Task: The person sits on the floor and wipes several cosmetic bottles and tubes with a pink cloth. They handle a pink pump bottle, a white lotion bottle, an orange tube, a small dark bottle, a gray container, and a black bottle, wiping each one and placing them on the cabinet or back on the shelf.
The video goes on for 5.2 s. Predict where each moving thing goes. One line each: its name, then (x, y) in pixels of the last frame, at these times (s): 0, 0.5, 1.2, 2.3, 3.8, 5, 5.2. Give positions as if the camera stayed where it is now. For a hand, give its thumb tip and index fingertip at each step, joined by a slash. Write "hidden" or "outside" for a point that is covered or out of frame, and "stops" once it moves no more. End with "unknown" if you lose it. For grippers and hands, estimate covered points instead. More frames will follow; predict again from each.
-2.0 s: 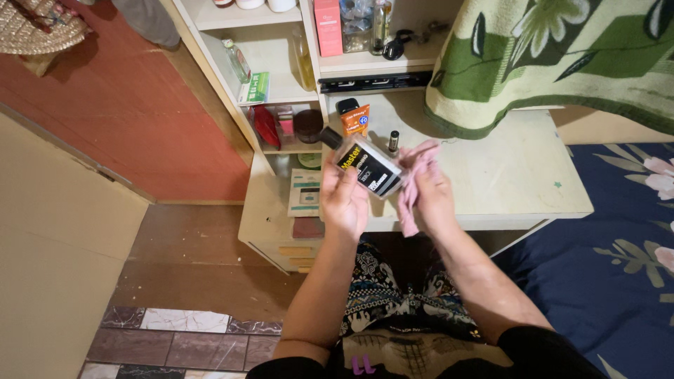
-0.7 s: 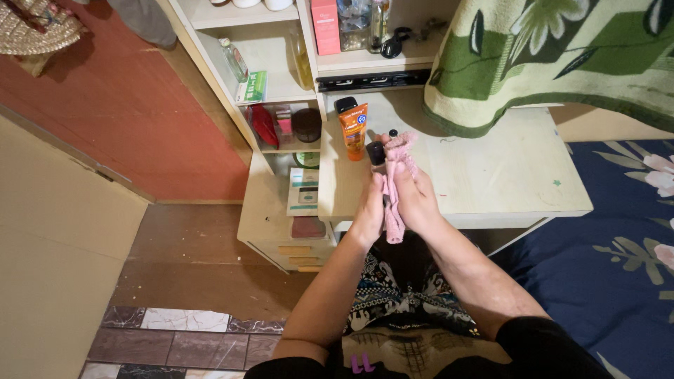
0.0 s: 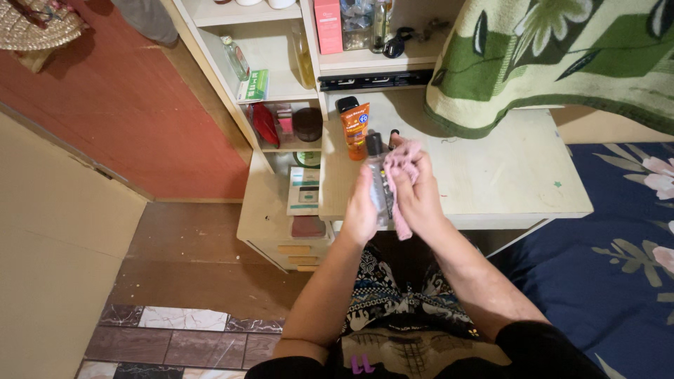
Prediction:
pink cloth: (401, 174) (381, 206) (418, 165) (429, 139) (450, 147) (482, 150) (486, 152)
clear bottle with black cap and label: (378, 183) (375, 169) (403, 196) (423, 185) (426, 170) (442, 159) (447, 156)
left hand: (362, 166)/(390, 157) (349, 163)/(378, 151) (385, 167)/(415, 172) (417, 158)/(431, 166) (431, 168)/(432, 154) (439, 158)/(426, 128) (391, 142)/(376, 117)
right hand: (395, 169)/(395, 157) (384, 202)/(381, 192) (421, 154)/(423, 148) (412, 136)/(422, 124) (447, 147)/(437, 142) (472, 145)/(468, 134) (482, 145)/(474, 133)

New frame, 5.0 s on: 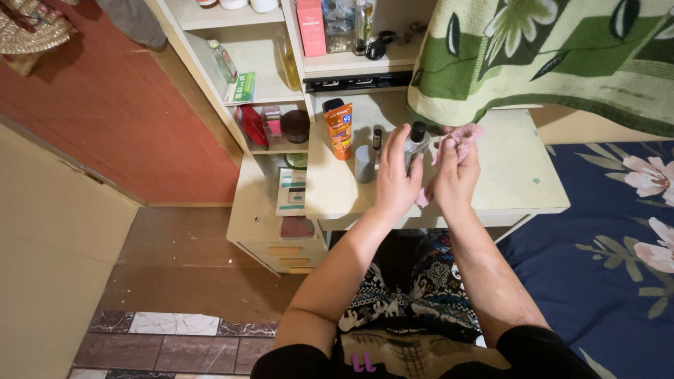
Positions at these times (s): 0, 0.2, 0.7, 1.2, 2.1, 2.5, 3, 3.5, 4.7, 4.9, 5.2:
pink cloth: (459, 145) (462, 147) (453, 151) (452, 147) (424, 147) (384, 156) (406, 127) (435, 119) (409, 148) (432, 126) (428, 151)
clear bottle of yellow oil: (289, 62) (289, 62) (283, 54) (281, 52) (371, 153) (390, 152) (404, 189) (425, 172) (416, 166) (414, 177) (404, 167)
left hand: (418, 154)/(405, 125) (371, 139)/(357, 114) (291, 72)/(265, 39) (290, 60)/(275, 41) (366, 155)/(370, 129) (374, 165)/(397, 142) (400, 185)/(396, 153) (436, 180)/(424, 149) (384, 168)/(408, 141) (397, 169)/(413, 147) (384, 157)/(394, 144)
right hand: (449, 141)/(446, 131) (458, 140)/(451, 129) (458, 143)/(440, 132) (455, 144)/(438, 141) (430, 152)/(422, 143) (388, 188)/(382, 163) (401, 150)/(405, 120) (446, 121)/(430, 122) (405, 168)/(410, 140) (429, 148)/(439, 119) (432, 168)/(425, 146)

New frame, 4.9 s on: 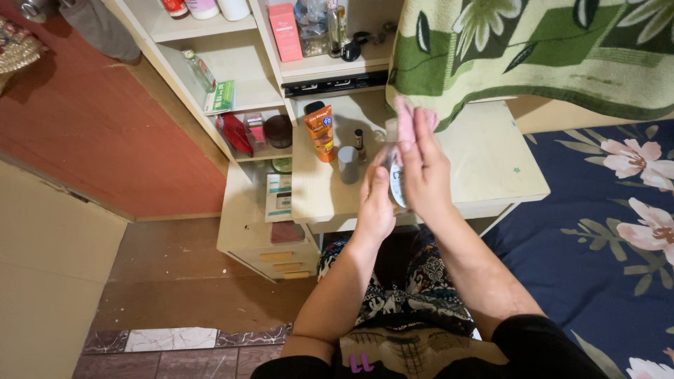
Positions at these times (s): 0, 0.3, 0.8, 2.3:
pink cloth: (409, 122) (406, 148) (396, 179) (399, 130)
clear bottle of yellow oil: (394, 174) (384, 165) (374, 154) (403, 197)
left hand: (378, 167)/(393, 145) (365, 156)/(374, 143) (371, 166)/(376, 140) (401, 186)/(403, 157)
right hand: (407, 145)/(415, 115) (412, 164)/(404, 142) (393, 193)/(386, 166) (406, 130)/(401, 137)

